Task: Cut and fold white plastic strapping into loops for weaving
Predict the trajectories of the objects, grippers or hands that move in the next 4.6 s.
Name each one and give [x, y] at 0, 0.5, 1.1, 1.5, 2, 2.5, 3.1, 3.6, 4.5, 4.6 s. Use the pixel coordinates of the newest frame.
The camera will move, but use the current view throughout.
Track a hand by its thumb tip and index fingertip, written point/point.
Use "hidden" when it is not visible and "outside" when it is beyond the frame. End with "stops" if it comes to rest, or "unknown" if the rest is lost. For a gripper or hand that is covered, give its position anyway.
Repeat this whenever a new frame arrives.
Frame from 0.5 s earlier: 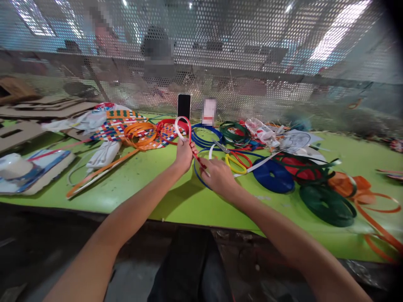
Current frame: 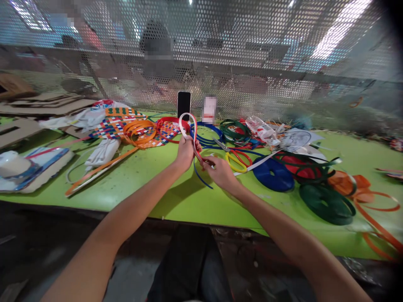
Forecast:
bundle of red and white strapping strips: [193, 131] [191, 131] [190, 133] [206, 140] [216, 142] [212, 139] [210, 128] [184, 137] [215, 104] [207, 98]
left hand: [191, 138]/[190, 138] [188, 137]/[188, 137] [193, 136]/[192, 140] [209, 147]/[208, 148] [212, 148]/[212, 153] [210, 148]/[208, 153] [202, 138]/[201, 145] [149, 109]/[153, 111] [197, 99]/[201, 101] [190, 94]/[195, 99]
right hand: [203, 163]/[199, 161] [203, 163]/[199, 162] [198, 169]/[199, 173] [212, 148]/[212, 149] [221, 144]/[219, 148] [216, 147]/[215, 148] [216, 147]/[213, 155] [214, 165]/[215, 176] [217, 92]/[214, 117] [210, 104]/[212, 123]

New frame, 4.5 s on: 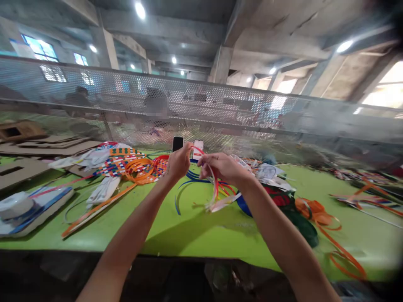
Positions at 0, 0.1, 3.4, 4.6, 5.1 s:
bundle of red and white strapping strips: [201, 154] [197, 149] [171, 168] [179, 157] [169, 158]
left hand: [190, 148]/[193, 149] [186, 145]/[189, 148] [170, 153]/[173, 167] [188, 160]/[189, 167] [177, 159]/[177, 167]

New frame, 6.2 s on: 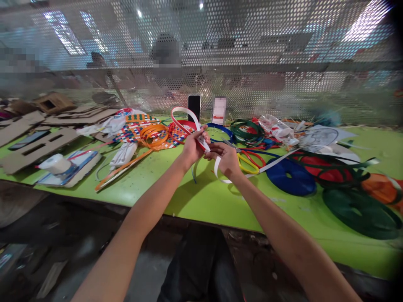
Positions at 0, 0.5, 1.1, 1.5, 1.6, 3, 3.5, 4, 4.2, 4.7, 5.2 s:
left hand: [205, 129]/[205, 126] [205, 131]/[201, 125] [207, 128]/[205, 125] [206, 127]/[204, 128] [206, 127]/[204, 126] [206, 127]/[206, 130] [205, 126]/[206, 133] [206, 126]/[207, 134] [207, 127]/[207, 135] [204, 126]/[207, 134] [206, 125]/[207, 138]

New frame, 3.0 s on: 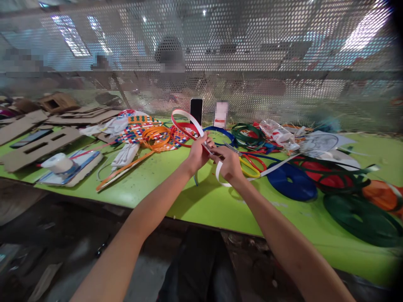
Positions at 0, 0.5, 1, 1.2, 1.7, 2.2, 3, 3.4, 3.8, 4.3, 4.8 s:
bundle of red and white strapping strips: [190, 119] [191, 119] [192, 120] [192, 120] [191, 120] [191, 126] [217, 105] [210, 95] [208, 101] [218, 94] [216, 100]
left hand: [209, 131]/[208, 133] [208, 129]/[208, 136] [208, 129]/[209, 137] [209, 130]/[209, 138] [206, 129]/[209, 137] [209, 128]/[210, 141] [220, 133]/[218, 141] [220, 133]/[216, 141] [215, 131]/[213, 140] [223, 138]/[220, 142] [224, 141]/[221, 143]
right hand: [210, 155]/[206, 152] [209, 157]/[203, 154] [210, 156]/[204, 154] [210, 156]/[204, 155] [210, 156]/[204, 155] [211, 152]/[210, 156] [221, 146]/[220, 148] [220, 147]/[217, 148] [216, 147]/[218, 140] [224, 150]/[223, 152] [222, 150]/[219, 151]

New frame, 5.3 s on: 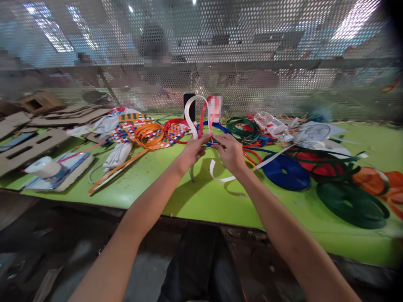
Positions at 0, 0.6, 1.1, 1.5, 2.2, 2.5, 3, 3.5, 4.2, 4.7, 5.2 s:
bundle of red and white strapping strips: [201, 103] [204, 101] [202, 102] [198, 94] [201, 97] [201, 97] [199, 98] [198, 99] [194, 101] [197, 102] [197, 106]

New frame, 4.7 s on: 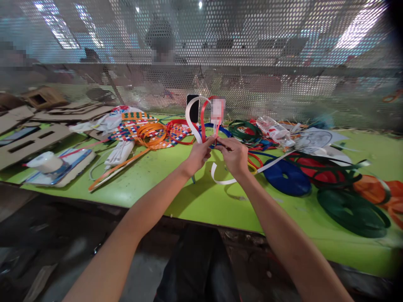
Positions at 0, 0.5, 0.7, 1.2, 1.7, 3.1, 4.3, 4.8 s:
bundle of red and white strapping strips: [202, 104] [202, 108] [202, 107] [202, 97] [205, 155] [215, 177] [195, 118] [199, 117]
left hand: [218, 135]/[215, 141] [220, 134]/[213, 144] [219, 135]/[212, 145] [213, 133]/[211, 139] [222, 114]/[218, 77] [191, 69]/[198, 85] unknown
right hand: [218, 145]/[214, 139] [217, 146]/[211, 141] [217, 147]/[212, 141] [246, 117]/[237, 111] [261, 90]/[249, 79] [196, 129]/[202, 134] [245, 129]/[246, 136] [248, 121]/[250, 123]

